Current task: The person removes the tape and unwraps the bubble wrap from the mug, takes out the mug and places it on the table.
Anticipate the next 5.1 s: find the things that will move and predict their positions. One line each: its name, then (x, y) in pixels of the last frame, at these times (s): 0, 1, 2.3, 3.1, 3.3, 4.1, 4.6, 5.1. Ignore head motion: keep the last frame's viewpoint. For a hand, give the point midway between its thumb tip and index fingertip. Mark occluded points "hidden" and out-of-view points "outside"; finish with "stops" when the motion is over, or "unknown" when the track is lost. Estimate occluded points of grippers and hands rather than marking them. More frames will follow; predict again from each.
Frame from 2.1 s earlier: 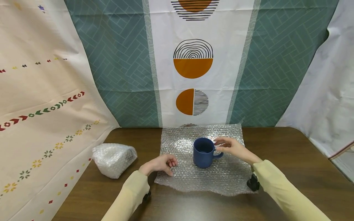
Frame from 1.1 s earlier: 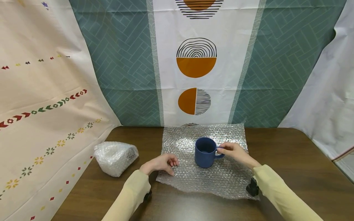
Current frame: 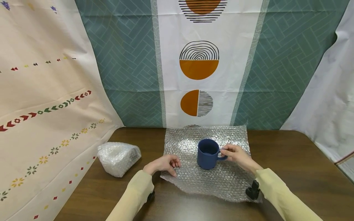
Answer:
blue mug: (208, 154) (239, 144) (264, 142) (263, 143) stops
left hand: (176, 172) (176, 172) (176, 172) (176, 172) (176, 172) (176, 172) (177, 172) (177, 158)
right hand: (220, 152) (254, 144) (278, 144) (277, 144) (278, 145) (278, 145) (282, 139) (260, 133)

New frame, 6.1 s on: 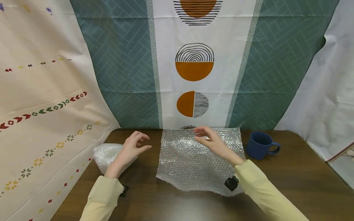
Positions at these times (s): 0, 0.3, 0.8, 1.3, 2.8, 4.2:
bubble-wrapped white bundle: (111, 158) (111, 158) (111, 158) (111, 158) (121, 158) (126, 150)
left hand: (148, 144) (134, 143) (116, 144) (97, 141) (107, 147) (109, 140)
right hand: (193, 135) (176, 138) (156, 142) (144, 146) (139, 151) (141, 145)

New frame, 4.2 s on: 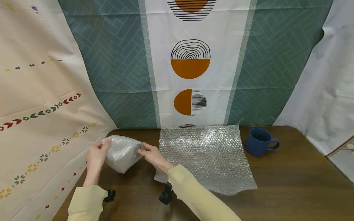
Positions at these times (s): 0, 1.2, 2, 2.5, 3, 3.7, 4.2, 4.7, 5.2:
bubble-wrapped white bundle: (122, 153) (144, 144) (161, 142) (170, 140) (178, 142) (186, 143) (190, 145) (193, 147) (195, 149)
left hand: (106, 142) (129, 135) (146, 134) (155, 134) (164, 135) (173, 134) (177, 136) (180, 139) (182, 140)
right hand: (138, 146) (161, 138) (178, 136) (186, 135) (194, 134) (202, 134) (207, 136) (209, 139) (212, 141)

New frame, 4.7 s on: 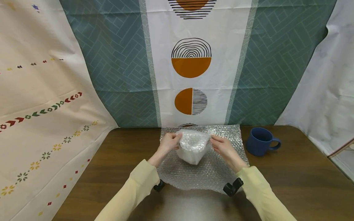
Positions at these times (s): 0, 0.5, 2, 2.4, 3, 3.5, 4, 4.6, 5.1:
bubble-wrapped white bundle: (193, 146) (195, 149) (196, 148) (196, 145) (199, 148) stops
left hand: (180, 138) (182, 140) (185, 142) (186, 138) (189, 140) (189, 141) (185, 141) (185, 145) (185, 151)
right hand: (210, 138) (212, 140) (210, 137) (212, 135) (214, 137) (214, 135) (205, 130) (198, 134) (196, 138)

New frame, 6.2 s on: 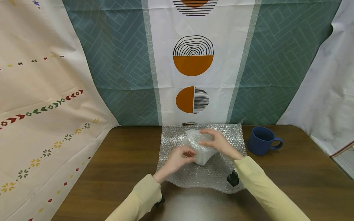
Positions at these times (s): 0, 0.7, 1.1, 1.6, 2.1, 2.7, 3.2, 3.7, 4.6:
right hand: (198, 138) (198, 138) (198, 138) (198, 138) (201, 138) (203, 140) stops

